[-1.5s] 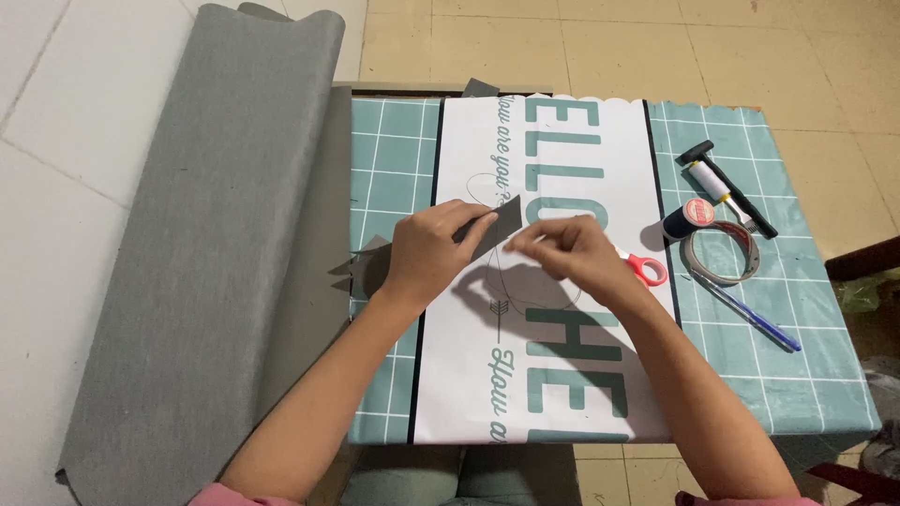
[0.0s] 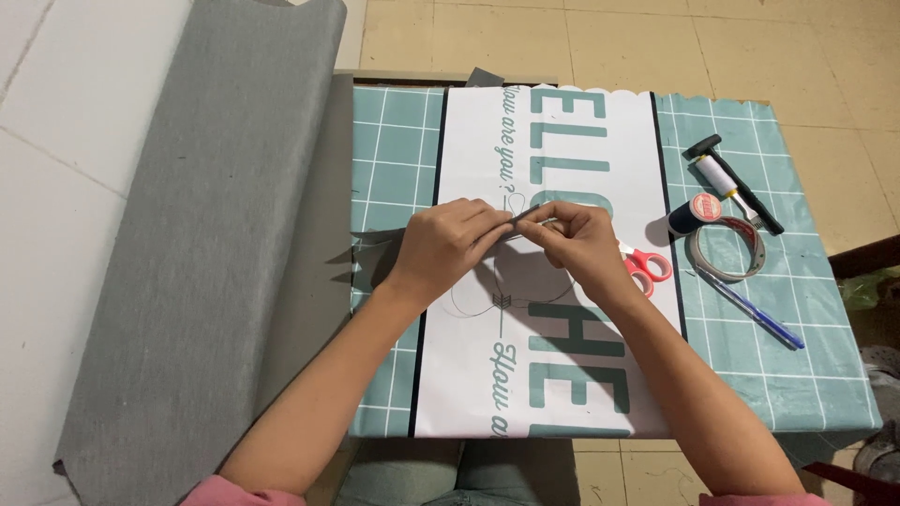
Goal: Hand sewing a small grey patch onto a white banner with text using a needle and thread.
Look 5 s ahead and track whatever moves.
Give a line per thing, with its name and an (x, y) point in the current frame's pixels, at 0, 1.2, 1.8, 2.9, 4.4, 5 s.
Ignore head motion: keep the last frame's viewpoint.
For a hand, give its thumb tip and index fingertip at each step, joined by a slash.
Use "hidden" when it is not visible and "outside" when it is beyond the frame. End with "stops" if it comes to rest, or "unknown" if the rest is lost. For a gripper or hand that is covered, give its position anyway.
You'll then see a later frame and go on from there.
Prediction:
grey fabric patch: (464, 242) (475, 225) (478, 224) (473, 251) stops
needle with dark thread: (512, 229) (499, 258) (509, 238) (514, 222) stops
left hand: (509, 222)/(507, 219) (484, 200)/(484, 197) (484, 199)/(486, 193) (498, 217)/(501, 207) (495, 220)/(497, 219) (500, 231)/(503, 228)
right hand: (521, 227)/(520, 227) (505, 264)/(499, 263) (545, 223)/(518, 218) (523, 234)/(519, 225) (522, 242)/(510, 216) (519, 238)/(513, 228)

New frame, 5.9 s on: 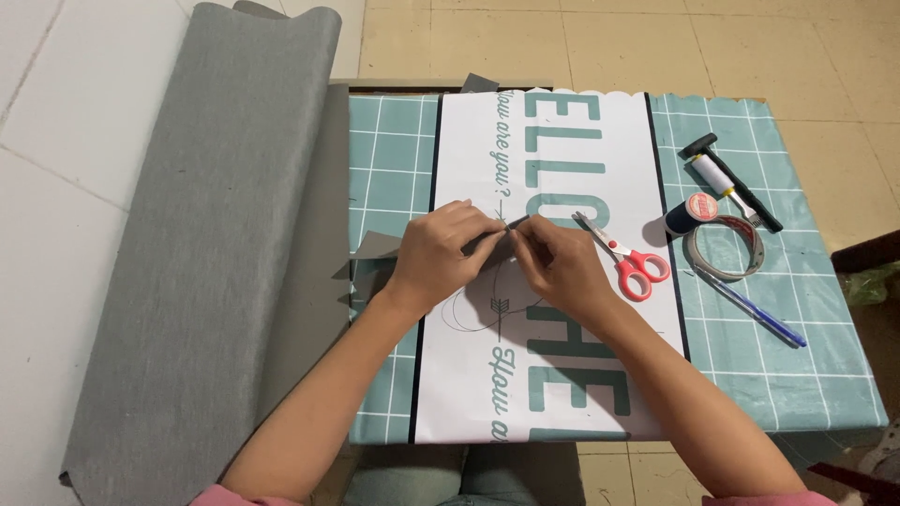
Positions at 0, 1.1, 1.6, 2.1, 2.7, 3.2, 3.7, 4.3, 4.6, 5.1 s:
grey fabric patch: (472, 249) (476, 267) stops
needle with dark thread: (506, 226) (507, 246) (515, 236) (532, 220) (578, 201) (523, 226) (515, 241) (561, 191) (558, 195) (516, 230)
left hand: (499, 232)/(502, 228) (498, 248)/(501, 247) (503, 245)/(507, 245) (502, 247)/(505, 245) (507, 250)/(510, 246) (501, 239)/(503, 239) stops
right hand: (515, 239)/(513, 245) (506, 235)/(504, 238) (526, 217)/(525, 227) (555, 192)/(551, 198) (608, 170)/(603, 169) (533, 230)/(523, 220) (519, 246)/(515, 247) (576, 188)/(570, 187) (579, 176)/(570, 166) (529, 240)/(517, 222)

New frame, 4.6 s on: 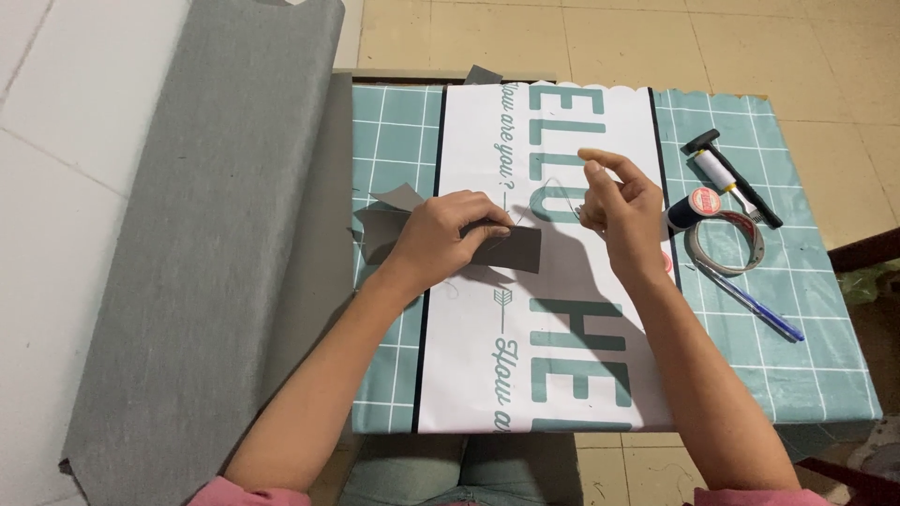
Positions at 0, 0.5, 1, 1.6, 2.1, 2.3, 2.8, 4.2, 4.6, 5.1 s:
needle with dark thread: (565, 187) (523, 221) (525, 218) (561, 189) (520, 224) (531, 208) (580, 177) (556, 181) (525, 216) (524, 220)
right hand: (588, 168)/(578, 157) (536, 231)/(524, 213) (537, 221)/(530, 215) (572, 188)/(566, 178) (535, 230)/(525, 221) (546, 211)/(537, 204) (599, 173)/(591, 163) (600, 187)/(576, 157) (536, 211)/(532, 212) (536, 215)/(529, 218)

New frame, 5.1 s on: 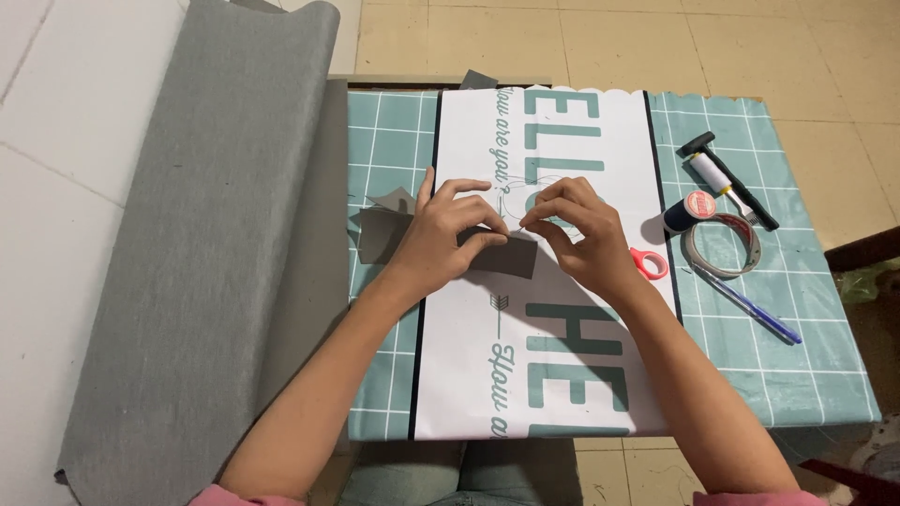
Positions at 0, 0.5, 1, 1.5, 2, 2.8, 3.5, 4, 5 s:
grey fabric patch: (477, 257) (478, 262) (479, 268) (480, 273) (479, 273) (472, 271) stops
needle with dark thread: (517, 225) (517, 231) (517, 237) (516, 243) (515, 243) (516, 243) (514, 244) (515, 250) (512, 259)
left hand: (507, 239)/(508, 237) (508, 244)/(508, 241) (508, 249)/(509, 246) (509, 256)/(510, 254) (510, 256)/(511, 254) (510, 255)/(511, 251) (509, 256)/(509, 248) (510, 261)/(510, 253) (512, 264)/(515, 256)
right hand: (529, 220)/(523, 223) (529, 221)/(522, 229) (528, 226)/(518, 235) (527, 230)/(517, 243) (525, 234)/(519, 244) (521, 237)/(517, 240) (518, 241)/(515, 244) stops

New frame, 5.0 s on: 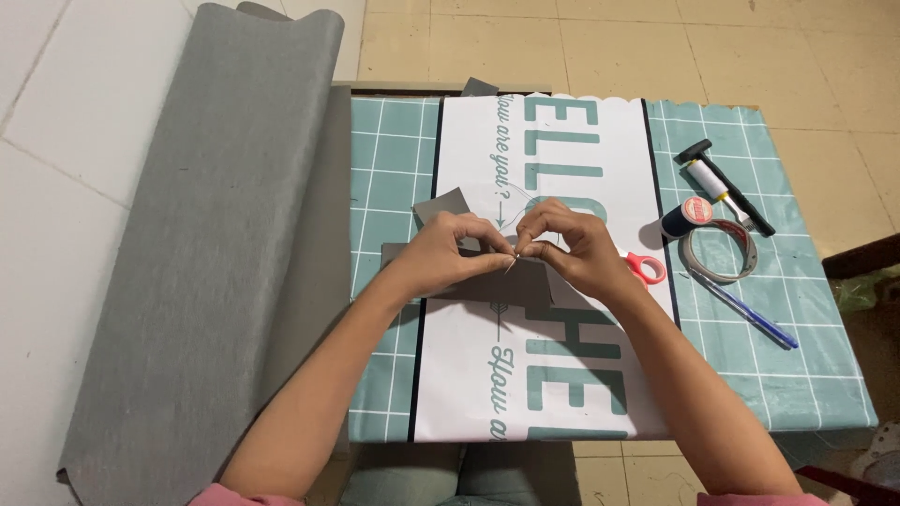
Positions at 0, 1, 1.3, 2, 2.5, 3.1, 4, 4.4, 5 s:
grey fabric patch: (471, 278) (452, 283) (452, 288) (448, 290) (447, 288) (445, 295) (443, 298) (445, 282) (447, 280)
needle with dark thread: (512, 261) (508, 232) (507, 233) (509, 234) (509, 235) (510, 237) (506, 245) (503, 241) (498, 241)
left hand: (512, 266)/(514, 258) (504, 234)/(512, 230) (501, 230)/(506, 220) (501, 231)/(505, 222) (499, 228)/(503, 219) (506, 235)/(513, 229) (502, 242)/(511, 233) (489, 220)/(495, 211) (485, 220)/(488, 215)
right hand: (515, 247)/(519, 249) (507, 234)/(507, 244) (508, 237)/(512, 257) (514, 245)/(517, 265) (508, 244)/(518, 266) (509, 243)/(511, 263) (512, 250)/(512, 273) (500, 241)/(508, 258) (509, 240)/(505, 236)

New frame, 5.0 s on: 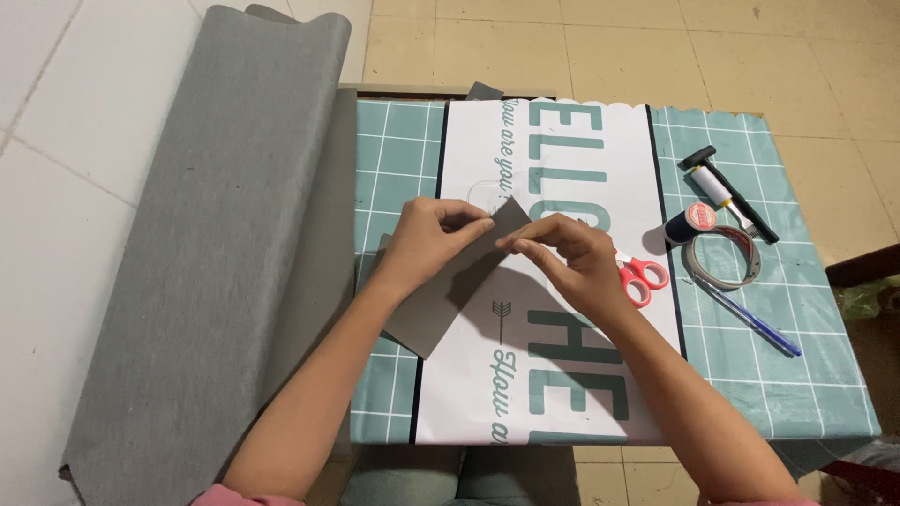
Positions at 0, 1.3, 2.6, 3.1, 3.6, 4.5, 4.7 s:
grey fabric patch: (450, 284) (454, 273) (465, 252) (465, 256) (469, 253) (465, 262) (467, 262)
needle with dark thread: (502, 246) (515, 237) (504, 245) (513, 232) (500, 266) (513, 239) (513, 247)
left hand: (489, 224)/(492, 219) (508, 234)/(505, 231) (486, 212)/(488, 212) (504, 232)/(503, 229) (495, 221)/(493, 220) (506, 235)/(507, 231) (505, 233)/(506, 230)
right hand: (513, 245)/(509, 241) (517, 240)/(516, 240) (513, 247)/(506, 250) (519, 232)/(524, 225) (501, 269)/(502, 266) (514, 239)/(513, 238) (516, 246)/(513, 247)

